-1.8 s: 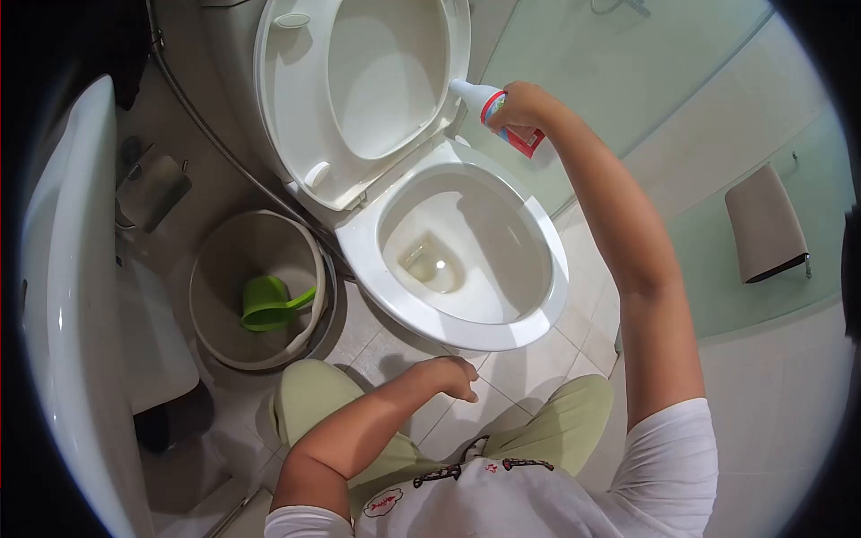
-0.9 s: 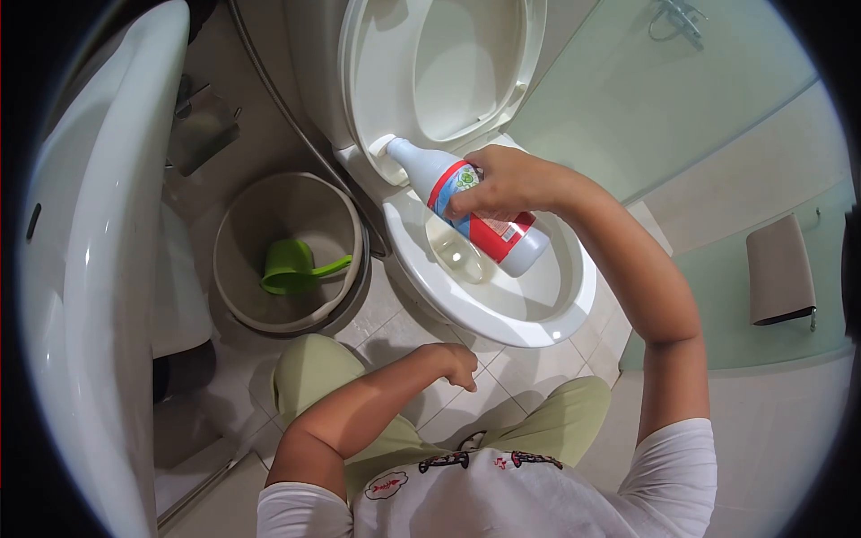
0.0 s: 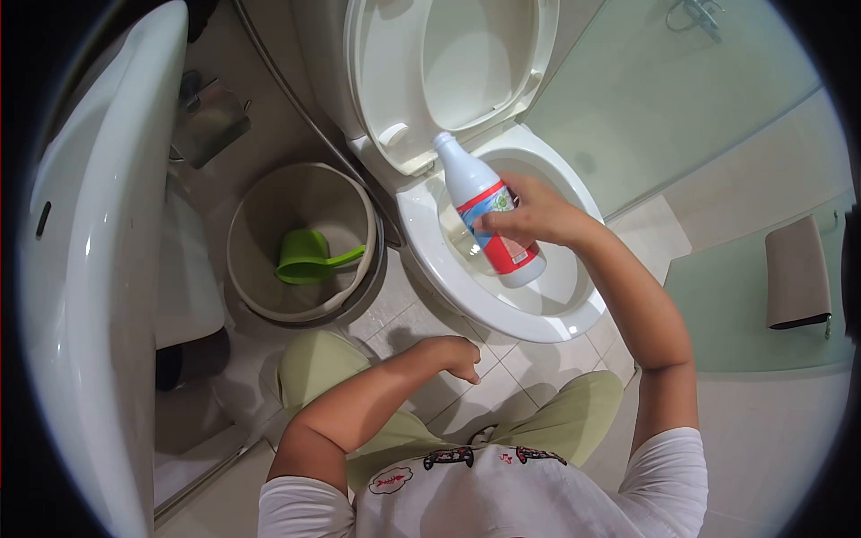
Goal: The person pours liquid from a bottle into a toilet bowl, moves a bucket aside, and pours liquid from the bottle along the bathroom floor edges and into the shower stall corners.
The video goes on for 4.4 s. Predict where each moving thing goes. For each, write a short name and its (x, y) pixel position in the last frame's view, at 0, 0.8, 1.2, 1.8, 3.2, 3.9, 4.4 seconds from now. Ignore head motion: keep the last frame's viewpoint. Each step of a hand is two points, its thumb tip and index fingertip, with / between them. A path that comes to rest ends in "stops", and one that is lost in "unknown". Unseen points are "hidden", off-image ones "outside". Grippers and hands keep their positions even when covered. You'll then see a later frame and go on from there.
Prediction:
white bleach bottle with red and blue label: (488, 211) (486, 211) (539, 204) (485, 219) (478, 232) (478, 239) (540, 259)
left hand: (474, 383)/(472, 360) (476, 383)/(471, 361) (477, 391)/(470, 370) (485, 390)/(479, 368) (484, 394)/(476, 378) stops
right hand: (483, 221)/(488, 196) (482, 222)/(481, 194) (533, 216)/(547, 197) (487, 235)/(497, 209) (473, 231)/(487, 226) (476, 250)/(474, 225) (543, 270)/(522, 271)

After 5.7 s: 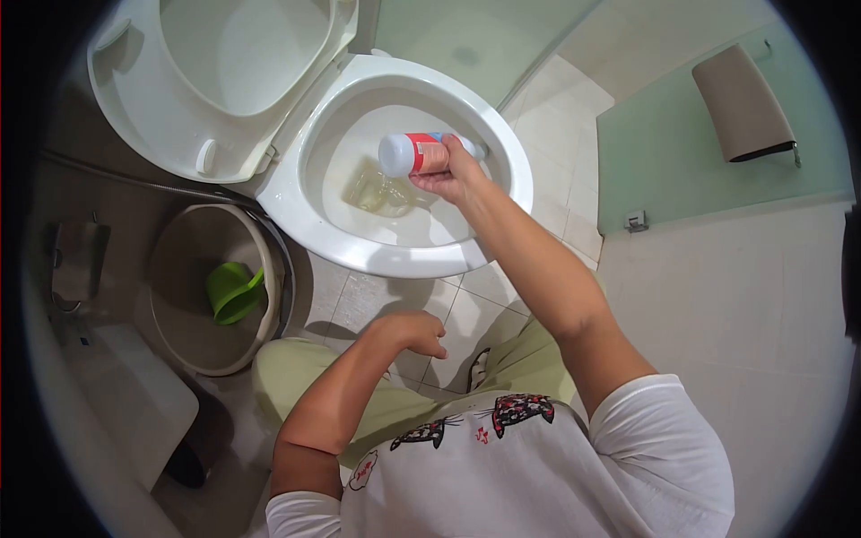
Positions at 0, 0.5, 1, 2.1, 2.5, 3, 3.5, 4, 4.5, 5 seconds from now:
white bleach bottle with red and blue label: (428, 153) (351, 153) (415, 186) (357, 155) (437, 171) (369, 154) (383, 195) (414, 123) (424, 133) (305, 337)
beige plastic bucket: (218, 289) (218, 289) (218, 289) (218, 289) (218, 289) (218, 289) (218, 289) (227, 307) (284, 385) (281, 448)
left hand: (441, 353)/(437, 326) (438, 353)/(431, 326) (441, 354)/(436, 330) (452, 359)/(445, 334) (448, 355)/(443, 329) (437, 363)/(433, 356) (273, 375)/(279, 366) (238, 380)/(231, 381) (313, 461)/(299, 465) (322, 505)/(312, 508)
right hand: (440, 129)/(426, 142) (337, 129)/(352, 132) (424, 199)/(398, 204) (338, 142)/(352, 148) (446, 145)/(439, 160) (355, 158)/(365, 132) (396, 209)/(367, 177) (425, 145)/(409, 95) (436, 165)/(416, 109) (326, 358)/(298, 326)

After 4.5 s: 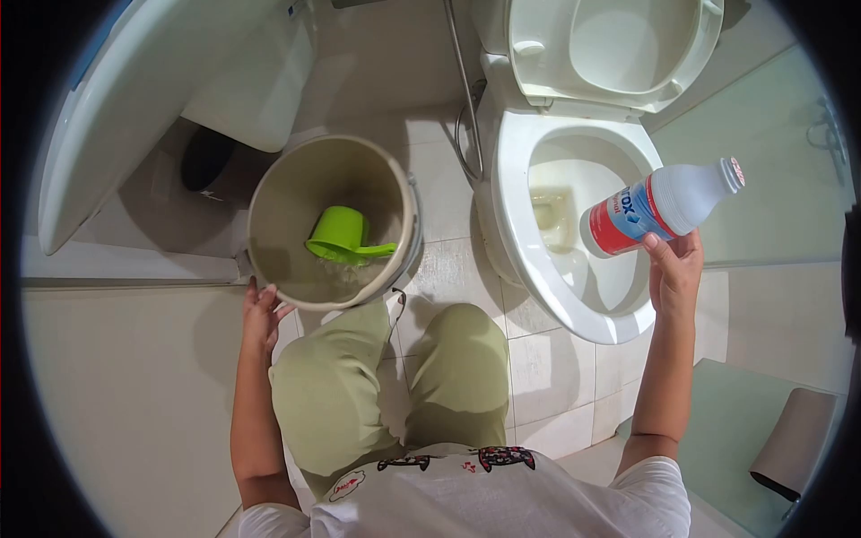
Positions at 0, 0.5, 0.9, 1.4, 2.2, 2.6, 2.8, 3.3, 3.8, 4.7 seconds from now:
white bleach bottle with red and blue label: (657, 210) (434, 205) (384, 197) (395, 136) (432, 170) (468, 272) (485, 323) (542, 447) (561, 448) (559, 441)
beige plastic bucket: (334, 223) (263, 249) (258, 249) (262, 250) (270, 241) (280, 232) (276, 236) (252, 240) hidden hidden
left hand: (273, 283)/(256, 273) (224, 313)/(214, 305) (224, 314)/(217, 304) (223, 319)/(219, 307) (231, 311)/(229, 298) (241, 309)/(242, 297) (245, 313)/(252, 302) (234, 292)/(250, 288) outside outside/(635, 508)
right hand: (647, 232)/(663, 195) (428, 233)/(437, 196) (375, 198)/(393, 181) (388, 122)/(402, 129) (428, 161)/(448, 161) (459, 278)/(486, 265) (476, 321)/(499, 312) (549, 441)/(550, 446) (578, 444)/(569, 450) (576, 447)/(561, 441)

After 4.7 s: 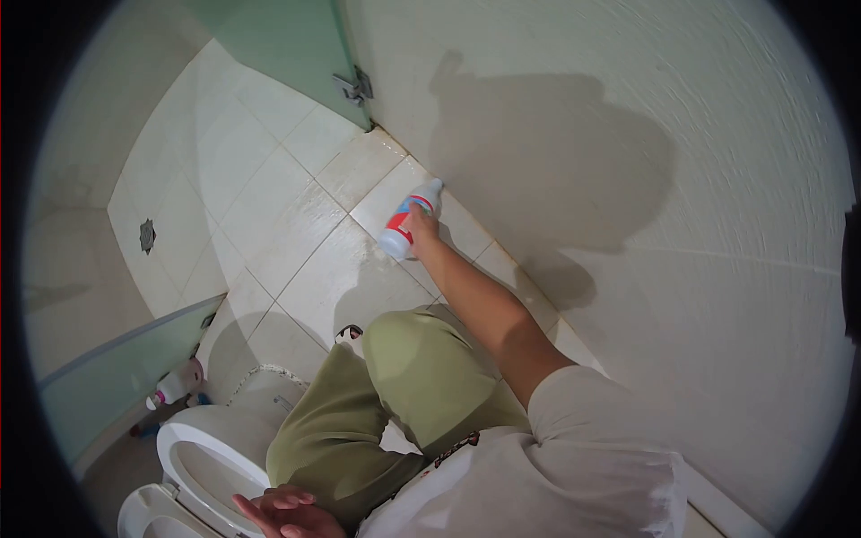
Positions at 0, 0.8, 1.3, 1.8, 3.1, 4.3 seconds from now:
white bleach bottle with red and blue label: (410, 222) (493, 298) (556, 364) (570, 378) (489, 279) (377, 185)
left hand: (294, 535)/(239, 495) (267, 397)/(235, 349) (748, 347)/(814, 314) (619, 370)/(651, 353) (508, 366)/(513, 317) (455, 461)/(428, 381)
right hand: (409, 197)/(416, 208) (492, 286)/(502, 292) (559, 352)/(565, 363) (576, 368)/(578, 380) (480, 273)/(498, 278) (378, 163)/(376, 171)

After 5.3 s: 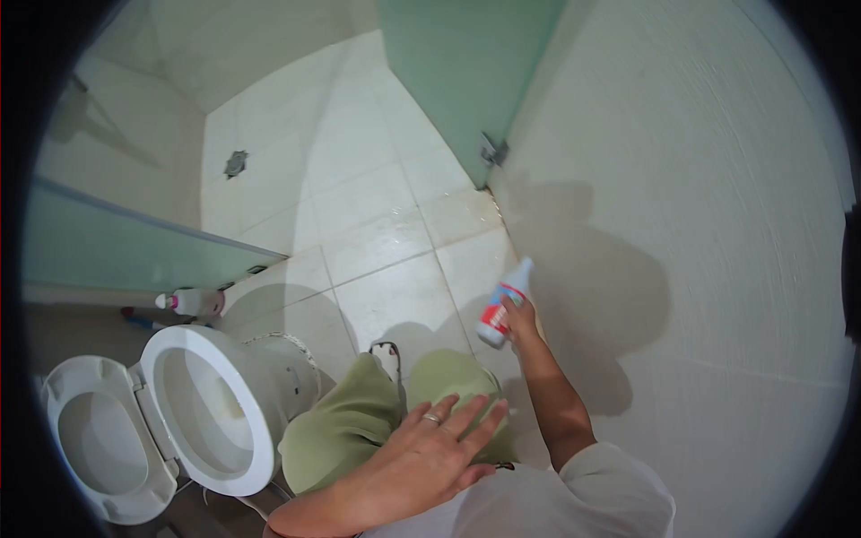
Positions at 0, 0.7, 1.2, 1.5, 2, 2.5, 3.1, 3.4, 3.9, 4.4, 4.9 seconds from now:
white bleach bottle with red and blue label: (504, 304) (469, 231) (518, 237) (824, 309) hidden hidden hidden hidden hidden hidden outside
left hand: (488, 466)/(500, 403) (475, 437)/(492, 380) (408, 397)/(407, 348) outside/(164, 501) unknown
right hand: (502, 291)/(507, 290) (464, 213)/(472, 221) (496, 250)/(536, 221) (809, 417)/(822, 249) unknown

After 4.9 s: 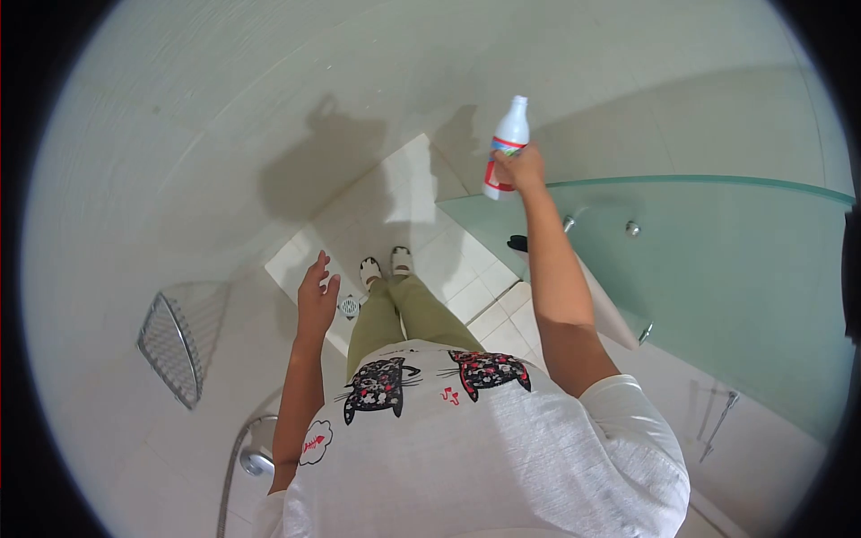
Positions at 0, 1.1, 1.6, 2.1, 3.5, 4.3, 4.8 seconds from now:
white bleach bottle with red and blue label: (507, 149) (516, 76) outside outside (537, 22) (506, 80) (501, 46)
left hand: (334, 273)/(321, 246) (391, 95)/(397, 71) (396, 73)/(398, 52) (401, 81)/(405, 60) (372, 118)/(373, 101) (369, 123)/(369, 111) (367, 135)/(367, 123)
right hand: (492, 150)/(521, 144) (511, 62)/(525, 82) outside outside (540, 13)/(534, 25) (500, 73)/(512, 83) (503, 40)/(504, 51)

